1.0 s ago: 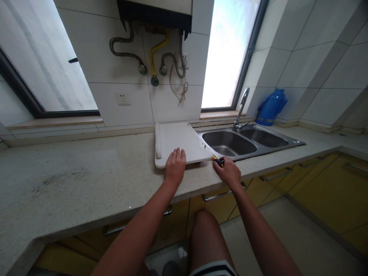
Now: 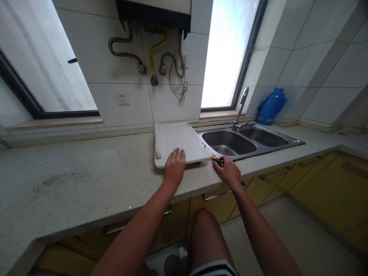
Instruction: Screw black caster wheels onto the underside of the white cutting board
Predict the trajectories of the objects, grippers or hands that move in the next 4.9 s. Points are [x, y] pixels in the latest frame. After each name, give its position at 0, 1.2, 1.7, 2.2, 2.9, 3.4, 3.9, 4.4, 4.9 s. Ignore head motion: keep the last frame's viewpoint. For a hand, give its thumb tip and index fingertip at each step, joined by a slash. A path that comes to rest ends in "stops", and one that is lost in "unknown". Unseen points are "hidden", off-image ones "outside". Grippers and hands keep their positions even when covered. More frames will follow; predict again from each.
white cutting board with caster wheels: [180, 142] [180, 142] [180, 142] [180, 142] [180, 142] [180, 142] [180, 142] [176, 149] [171, 150]
yellow and black screwdriver: [214, 158] [214, 157] [214, 157] [214, 157] [214, 157] [222, 150] [226, 154] [211, 189] [212, 181]
left hand: [180, 158]/[182, 150] [179, 158]/[182, 151] [180, 157]/[182, 150] [179, 158]/[182, 151] [179, 158]/[182, 151] [180, 161]/[182, 153] [180, 168]/[180, 159] [191, 178]/[187, 169] [196, 177]/[191, 167]

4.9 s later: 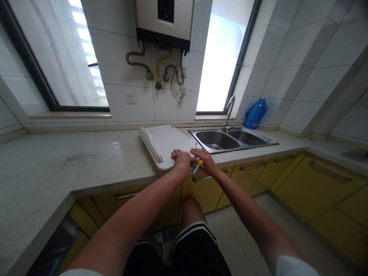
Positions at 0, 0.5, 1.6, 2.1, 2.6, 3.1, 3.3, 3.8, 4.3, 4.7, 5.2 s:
white cutting board with caster wheels: [169, 144] [162, 142] [161, 148] [149, 150] [144, 151] [147, 149] [147, 146] [140, 135] [130, 131] [133, 146] [139, 150]
yellow and black screwdriver: [200, 163] [199, 158] [195, 162] [190, 158] [191, 155] [193, 163] [193, 162] [197, 145] [194, 130] [190, 135] [191, 137]
left hand: [189, 161]/[185, 155] [183, 163]/[179, 157] [162, 156]/[156, 153] [121, 137]/[124, 135] [100, 163]/[104, 149] [101, 156]/[105, 148] [101, 155]/[105, 146] [76, 144]/[70, 133] [79, 127]/[61, 126] [82, 137]/[73, 133] [92, 147]/[89, 137]
right hand: [191, 161]/[190, 153] [189, 156]/[189, 148] [188, 158]/[186, 149] [184, 154]/[180, 146] [183, 153]/[180, 144] [185, 153]/[185, 143] [186, 151]/[187, 142] [188, 140]/[189, 135] [181, 125]/[183, 125] [177, 131]/[178, 132] [181, 132]/[183, 133]

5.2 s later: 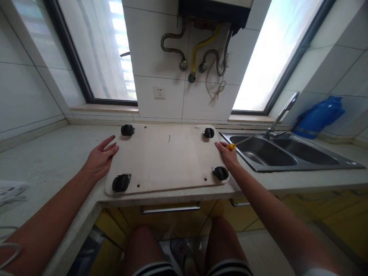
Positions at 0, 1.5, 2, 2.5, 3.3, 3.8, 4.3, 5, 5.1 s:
white cutting board with caster wheels: [168, 156] [174, 153] [182, 153] [187, 147] stops
yellow and black screwdriver: [231, 146] [250, 143] [176, 140] [165, 119] [167, 135] [166, 139] [165, 139] [167, 141] [168, 141]
left hand: [120, 150]/[118, 137] [139, 175]/[139, 162] [153, 169]/[150, 163] [157, 161]/[155, 155] [156, 165]/[155, 158] stops
right hand: [219, 139]/[219, 139] [235, 129]/[237, 132] [168, 142]/[179, 149] [163, 119]/[173, 116] [164, 126]/[168, 124] [160, 127]/[166, 127] [162, 129]/[153, 118] [154, 133]/[164, 130] [154, 132]/[166, 131]

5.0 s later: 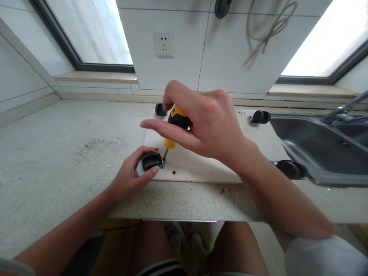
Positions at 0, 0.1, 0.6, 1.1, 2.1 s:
yellow and black screwdriver: [171, 141] [172, 141] [168, 138] [167, 138] [168, 149]
right hand: [137, 126]/[165, 114] [138, 123]/[170, 117] [166, 117]/[143, 93] [157, 121]/[156, 110] [165, 116]/[157, 122]

